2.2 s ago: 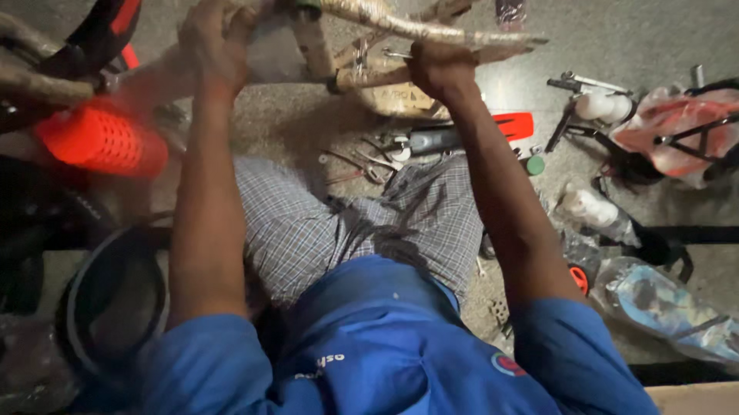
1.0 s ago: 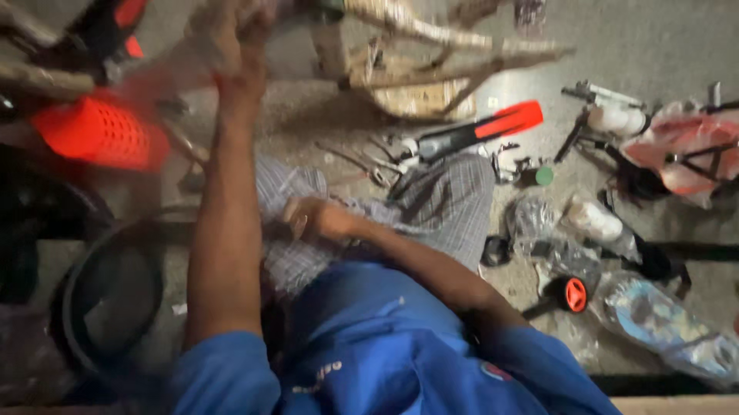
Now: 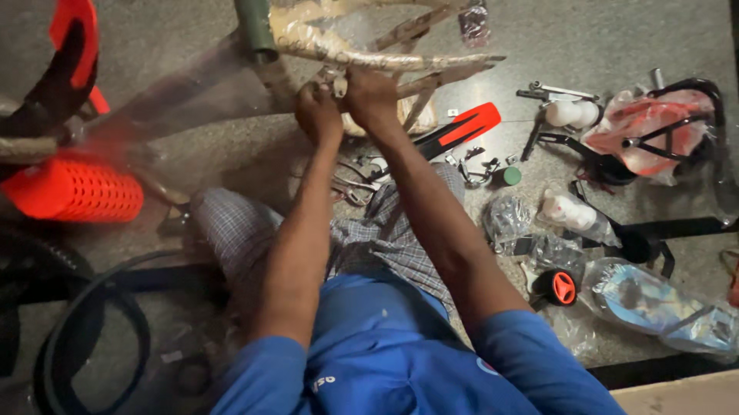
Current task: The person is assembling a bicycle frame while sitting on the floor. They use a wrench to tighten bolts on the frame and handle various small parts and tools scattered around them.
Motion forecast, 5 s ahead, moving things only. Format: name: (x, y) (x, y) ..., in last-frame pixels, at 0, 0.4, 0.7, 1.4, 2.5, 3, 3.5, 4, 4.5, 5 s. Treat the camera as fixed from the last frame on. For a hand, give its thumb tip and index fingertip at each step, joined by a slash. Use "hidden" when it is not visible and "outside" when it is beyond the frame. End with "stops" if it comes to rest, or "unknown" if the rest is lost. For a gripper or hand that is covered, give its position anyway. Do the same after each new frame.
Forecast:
wrapped green bicycle frame: (275, 75) (280, 84) (278, 89) (290, 75) stops
brown cardboard wrapping scrap: (316, 90) (316, 90) (316, 90) (323, 83) (324, 153) (303, 165) (195, 100) (323, 158) (448, 163) hidden
left hand: (321, 87)/(316, 84) (353, 192)/(355, 186) (282, 130)/(278, 125) (347, 113)/(342, 99) (355, 171)/(348, 162) (333, 182)/(325, 171) (249, 122)/(238, 116) (330, 148)/(336, 149) (457, 161)/(450, 126) (398, 105)/(415, 56)
right hand: (343, 83)/(351, 78) (350, 89)/(352, 88) (348, 96)/(351, 96) (352, 91)/(366, 85) (340, 71)/(331, 52) (316, 72)/(315, 69) (333, 100)/(328, 90) (356, 179)/(353, 171) (453, 184)/(447, 175) (651, 172)/(643, 168)

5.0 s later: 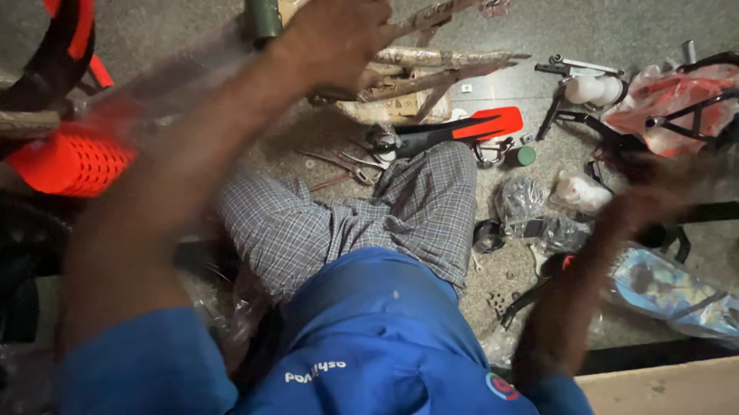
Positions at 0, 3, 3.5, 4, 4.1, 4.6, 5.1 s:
wrapped green bicycle frame: (271, 40) hidden (305, 92) (272, 52) stops
wide brown cardboard wrapping piece: hidden hidden (299, 36) (286, 100) (284, 111) hidden hidden
right hand: (639, 160)/(632, 156) (354, 68)/(345, 51) (337, 100)/(343, 95) (349, 168)/(355, 165) (357, 128)/(357, 121) (307, 16)/(310, 6) unknown

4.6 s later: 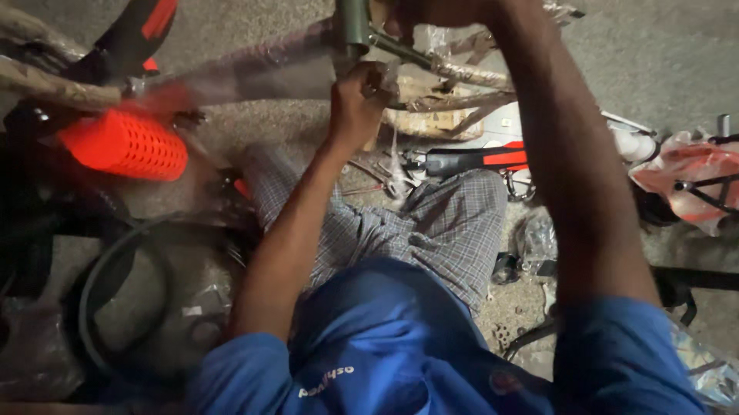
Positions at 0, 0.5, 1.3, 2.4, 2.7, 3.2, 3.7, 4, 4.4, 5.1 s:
black and orange mudguard: (476, 159) (476, 159) (476, 159) (476, 159) (476, 159) (476, 159) (476, 159) (476, 159) (464, 147) (372, 168)
crumpled brown paper wrapping: hidden hidden (474, 85) (371, 185) (400, 181) (526, 224) hidden hidden hidden hidden
left hand: (387, 88)/(383, 78) (403, 83)/(393, 68) (412, 92)/(418, 96) (374, 50)/(371, 43) (396, 133)/(404, 129) (488, 236)/(501, 204) (401, 104)/(398, 94) (396, 111)/(400, 81) (365, 102)/(371, 78) (357, 190)/(365, 164)

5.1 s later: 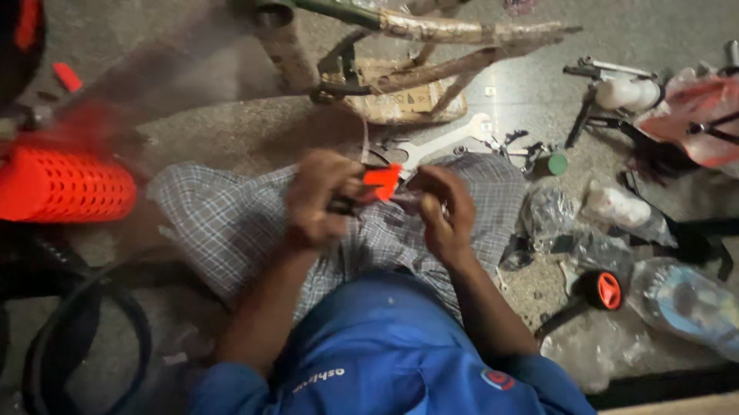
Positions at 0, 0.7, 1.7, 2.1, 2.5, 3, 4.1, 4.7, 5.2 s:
black and orange mudguard: (367, 187) (374, 95) (465, 91) (455, 71) (423, 121) (371, 163) (337, 150) (371, 149) (395, 149)
left hand: (354, 199)/(360, 167) (315, 151)/(326, 102) (358, 100)/(348, 63) (362, 101)/(355, 64) (360, 101)/(358, 72) (366, 134)/(350, 108) (319, 169)/(313, 145) (361, 164)/(359, 140) (398, 217)/(393, 203)
right hand: (422, 201)/(421, 178) (402, 107)/(395, 117) (433, 79)/(434, 70) (432, 87)/(424, 79) (420, 141)/(414, 146) (362, 212)/(369, 218) (425, 78)/(431, 89) (422, 197)/(415, 175) (490, 321)/(498, 307)

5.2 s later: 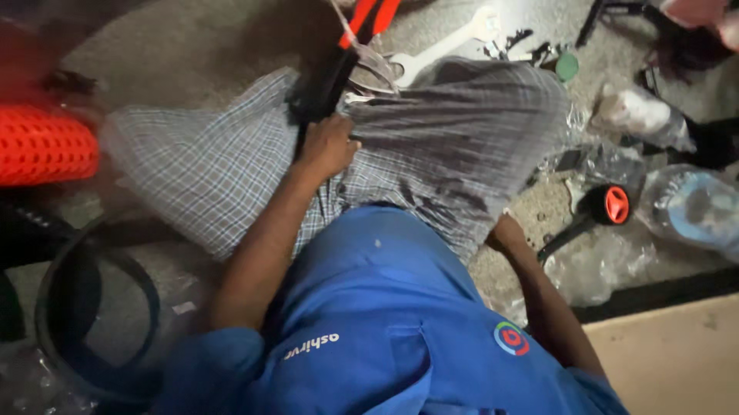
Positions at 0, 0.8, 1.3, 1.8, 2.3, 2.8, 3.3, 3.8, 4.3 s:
black and orange mudguard: (341, 58) (310, 26) (312, 31) (304, 31) (304, 31) (304, 31) (310, 22) (303, 38) (227, 72)
red-handled cutter: hidden (586, 82) outside outside outside hidden hidden hidden hidden
left hand: (358, 144)/(350, 128) (301, 98)/(284, 71) (268, 48)/(243, 18) outside outside outside (298, 53)/(285, 23) (278, 68)/(275, 58) (223, 25)/outside
right hand: (473, 230)/(479, 214) (598, 136)/(604, 115) (367, 8)/outside outside outside outside outside outside outside

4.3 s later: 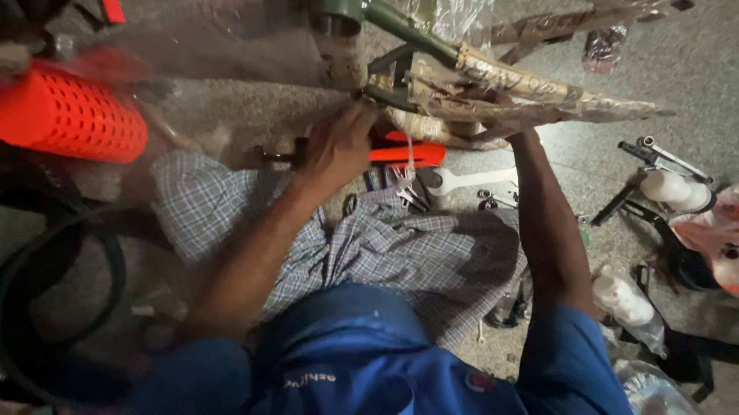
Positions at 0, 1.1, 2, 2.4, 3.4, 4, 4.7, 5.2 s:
red-handled cutter: hidden (448, 99) (441, 92) (438, 98) (443, 89) (464, 92) (451, 89) (454, 87)
wrapped green bicycle frame: (338, 52) (353, 56) (350, 57) (348, 59) (377, 57) (384, 50) (371, 43) (371, 43)
left hand: (358, 137)/(370, 115) (393, 110)/(397, 68) (402, 107)/(402, 57) (391, 107)/(397, 56) (395, 105)/(391, 65) (402, 107)/(396, 62) (409, 120)/(413, 109) (419, 107)/(420, 100)
right hand: (469, 110)/(468, 87) (481, 89)/(485, 68) (457, 107)/(449, 83) (462, 99)/(455, 80) (460, 86)/(441, 77) (472, 71)/(453, 81) (459, 89)/(446, 80) (460, 114)/(450, 86)

